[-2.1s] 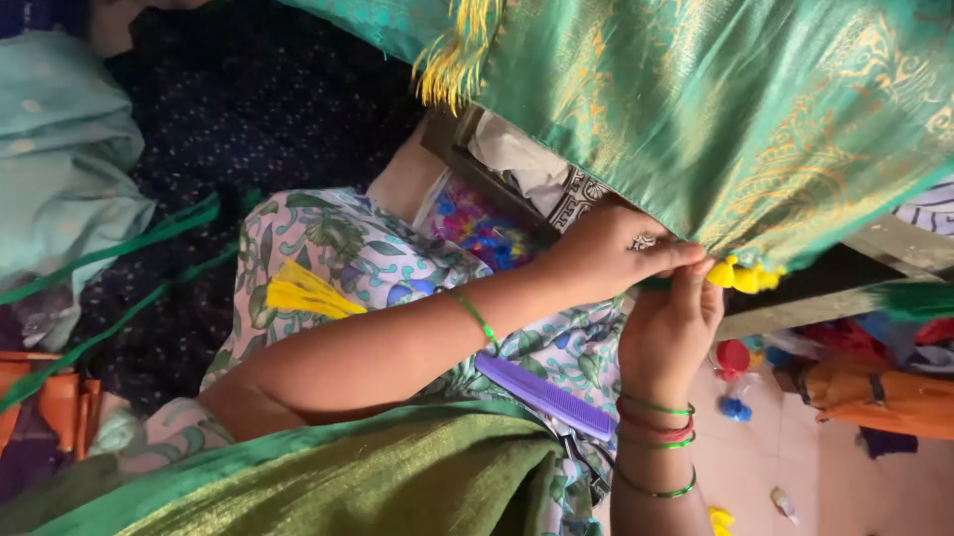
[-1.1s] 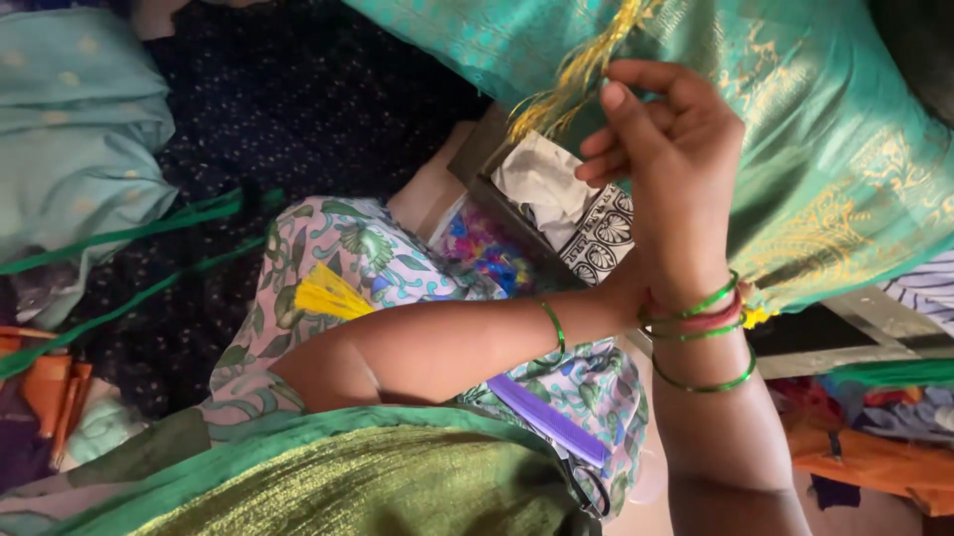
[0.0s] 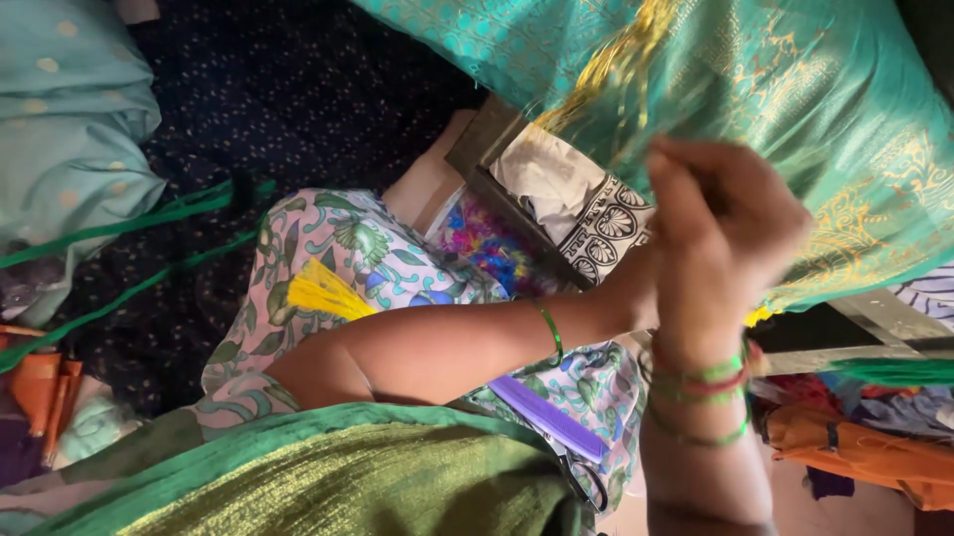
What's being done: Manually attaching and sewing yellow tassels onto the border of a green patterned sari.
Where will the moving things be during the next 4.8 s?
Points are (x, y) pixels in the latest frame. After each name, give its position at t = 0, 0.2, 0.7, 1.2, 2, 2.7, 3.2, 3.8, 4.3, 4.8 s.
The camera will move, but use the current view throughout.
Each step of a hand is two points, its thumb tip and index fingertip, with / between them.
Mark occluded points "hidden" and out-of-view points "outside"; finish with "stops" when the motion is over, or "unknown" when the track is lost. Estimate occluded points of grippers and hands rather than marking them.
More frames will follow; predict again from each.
green patterned sari: (760, 112) (754, 136) (765, 171) (765, 178) (773, 183) (751, 189) (757, 174) (767, 176) stops
thin gold thread strand: (715, 185) (749, 229) (734, 242) (720, 254) (693, 330) (673, 321) (686, 322) (702, 323) (701, 324) (719, 311)
left hand: (712, 257)/(729, 250) (728, 300)/(707, 304) (708, 260)/(708, 268) (717, 292)/(716, 299) (734, 279)/(722, 290) (721, 268)/(715, 276) (748, 268)/(738, 278) (746, 277)/(738, 283) (745, 271)/(738, 282) (751, 280)/(750, 291)
right hand: (664, 159)/(659, 158) (753, 277)/(755, 269) (905, 486)/(905, 437) (696, 336)/(719, 282) (806, 319)/(867, 243) (719, 405)/(721, 353) (730, 296)/(746, 296) (716, 331)/(719, 328) (718, 338)/(717, 337) (732, 337)/(721, 335)

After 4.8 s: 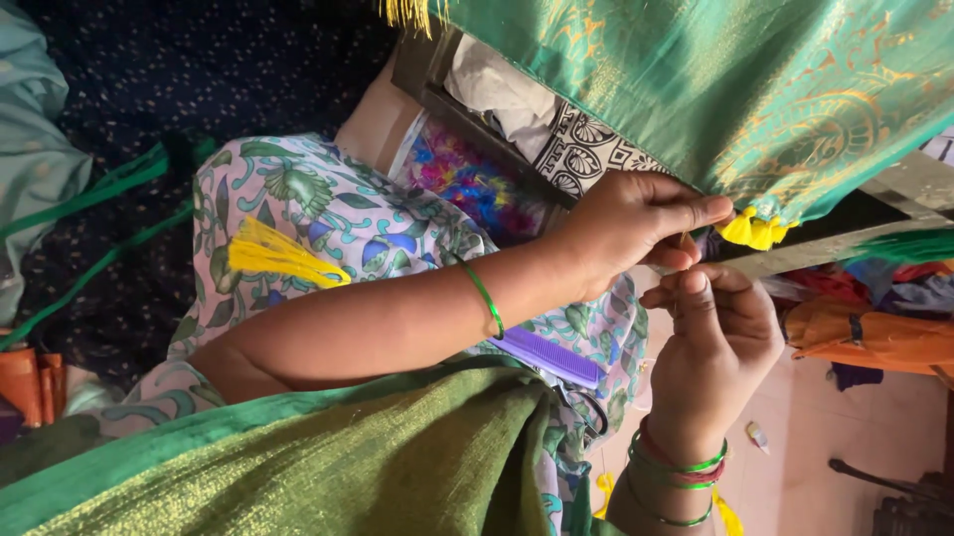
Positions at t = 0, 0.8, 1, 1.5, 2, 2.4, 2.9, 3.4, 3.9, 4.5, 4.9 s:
green patterned sari: (730, 82) (731, 85) (733, 83) (732, 74) (719, 56) (716, 15) (693, 3) (691, 32) outside (712, 82) (696, 69)
thin gold thread strand: (687, 247) (673, 270) (672, 277) hidden hidden hidden hidden hidden hidden hidden hidden
green thread tassel: hidden hidden hidden hidden (619, 228) hidden hidden hidden hidden (638, 181) (641, 187)
left hand: (719, 207)/(722, 218) (713, 198)/(716, 212) (711, 199)/(715, 211) (703, 199)/(686, 213) (698, 215)/(670, 226) (675, 198)/(675, 199) (663, 194)/(666, 179) (652, 192)/(656, 183) (639, 183)/(647, 170) (683, 199)/(690, 193) (682, 207)/(673, 194)
right hand: (701, 275)/(690, 273) (648, 309)/(665, 299) (652, 324)/(671, 312) (742, 312)/(772, 300) (731, 241)/(729, 246) (698, 188)/(682, 160) (699, 134)/(702, 121) (715, 232)/(697, 218) (671, 115)/(666, 116) (732, 234)/(711, 227) (706, 161)/(679, 160)

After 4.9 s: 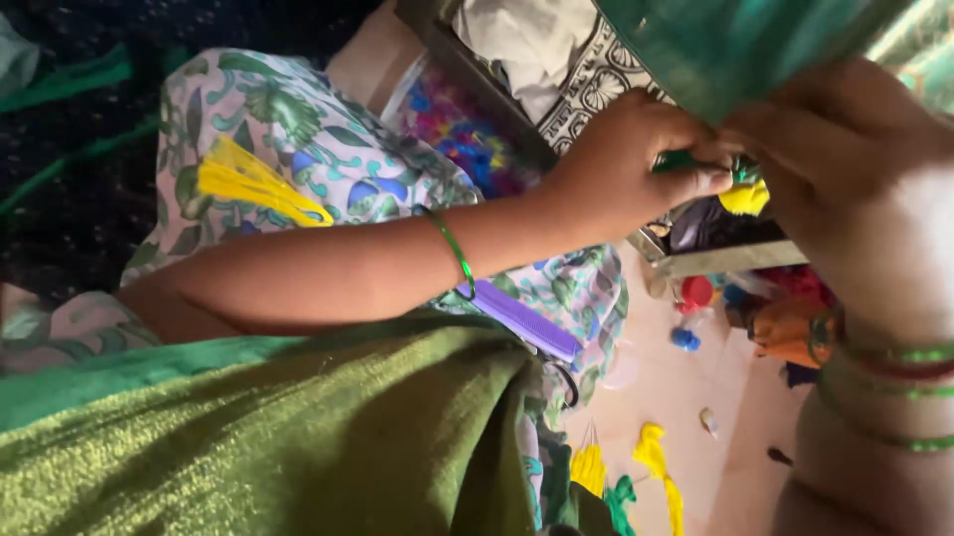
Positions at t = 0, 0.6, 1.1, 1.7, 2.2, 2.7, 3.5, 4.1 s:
green patterned sari: (768, 37) (793, 44) (833, 44) (752, 4) (753, 11) outside (770, 10) (776, 2)
green thread tassel: (683, 159) (698, 147) (736, 163) (686, 158) (670, 159) (698, 143) (674, 178) (661, 183)
left hand: (722, 184)/(715, 170) (728, 156)/(722, 144) (761, 183)/(754, 167) (724, 186)/(723, 171) (704, 184)/(700, 168) (673, 166)/(696, 149) (679, 194)/(670, 172) (686, 158)/(674, 147)

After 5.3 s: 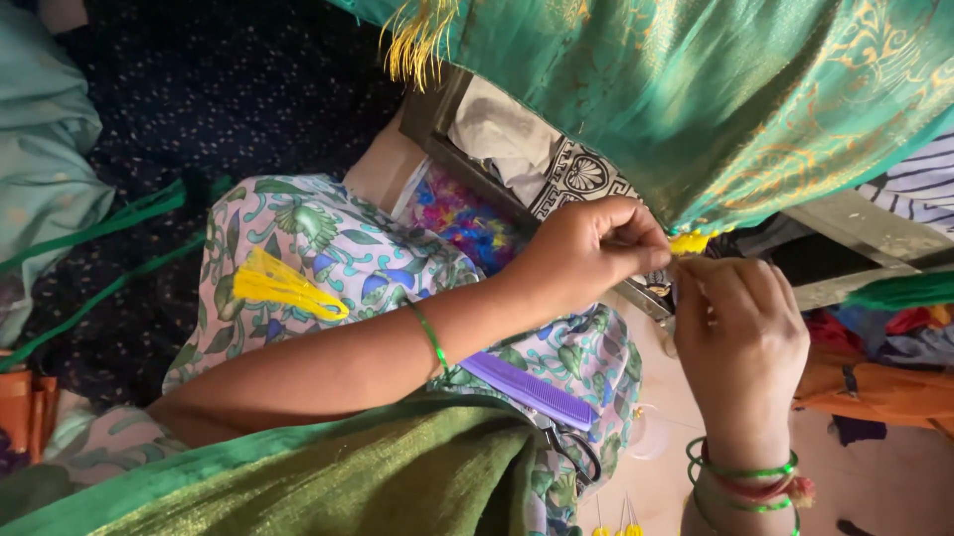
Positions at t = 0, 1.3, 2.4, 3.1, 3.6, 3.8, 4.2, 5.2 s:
green patterned sari: (701, 97) (702, 109) (698, 114) (686, 109) (691, 113) stops
green thread tassel: hidden hidden hidden hidden (662, 235) (655, 259) (631, 271) hidden
left hand: (664, 260)/(660, 253) (659, 244)/(662, 231) (661, 252)/(649, 240) (640, 265)/(649, 255) (662, 275)/(643, 259) (656, 235)/(711, 209) (661, 248)/(652, 235) (670, 245)/(668, 241)
right hand: (688, 272)/(690, 277) (694, 236)/(700, 229) (707, 249)/(710, 233) (723, 231)/(722, 247) (679, 251)/(674, 246) (690, 259)/(695, 254) (693, 266)/(694, 263) (674, 270)/(677, 269)

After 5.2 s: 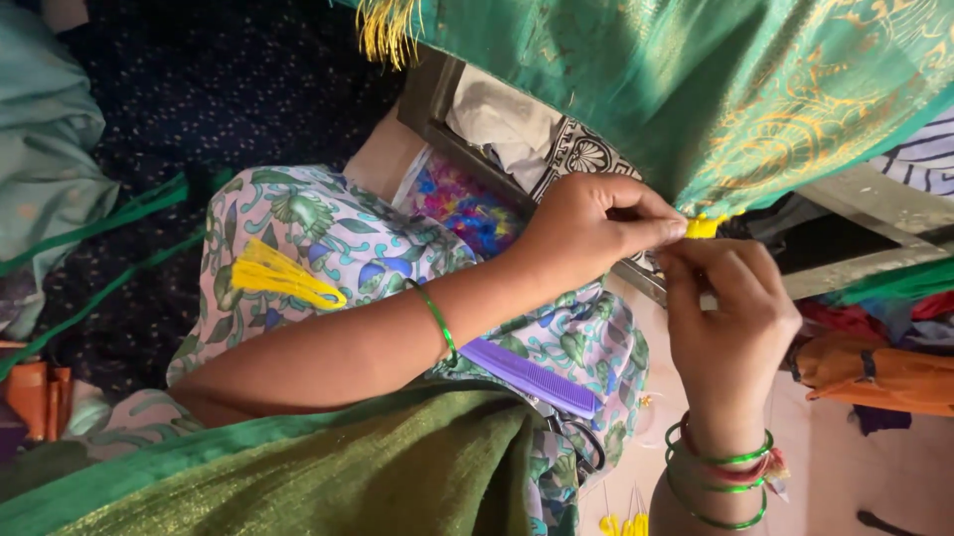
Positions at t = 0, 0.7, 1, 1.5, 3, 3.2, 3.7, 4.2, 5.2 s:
left hand: (676, 230)/(673, 226) (660, 216)/(657, 210) (656, 231)/(655, 217) (682, 237)/(679, 224) (650, 196)/(633, 196) (647, 197)/(634, 195) (643, 197)/(629, 195) (636, 198)/(626, 193) (684, 238)/(682, 221)
right hand: (680, 256)/(682, 255) (684, 218)/(694, 210) (692, 224)/(684, 212) (689, 245)/(701, 229) (693, 240)/(706, 238) (704, 239)/(715, 257) (683, 239)/(717, 222) (700, 239)/(705, 247) (726, 224)/(724, 221)

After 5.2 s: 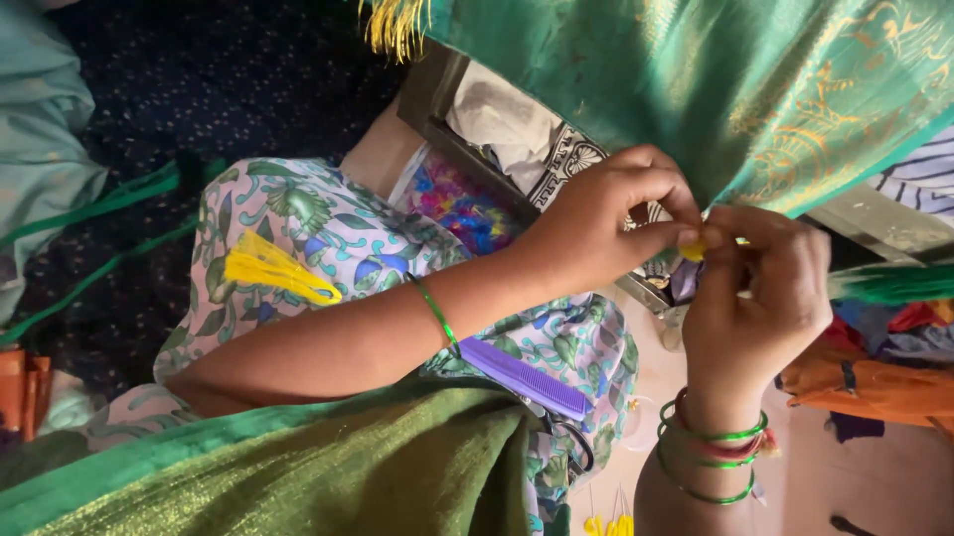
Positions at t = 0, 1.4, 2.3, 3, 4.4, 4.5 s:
green patterned sari: (708, 89) (697, 85) (711, 82) (703, 89) (759, 156) (766, 149)
thin gold thread strand: hidden hidden (688, 234) (660, 244) hidden hidden
green thread tassel: hidden hidden (674, 255) (648, 227) (709, 225) (710, 219)
black-handled scissors: (563, 438) (563, 438) (563, 438) (563, 438) (585, 467) (586, 468)
left hand: (689, 241)/(687, 224) (662, 236)/(660, 221) (667, 209)/(665, 200) (647, 252)/(644, 249) (694, 218)/(685, 222) (687, 213)/(675, 220)
right hand: (732, 228)/(730, 225) (696, 233)/(692, 223) (721, 242)/(740, 256) (658, 262)/(658, 258) outside/(548, 510) outside/(574, 504)

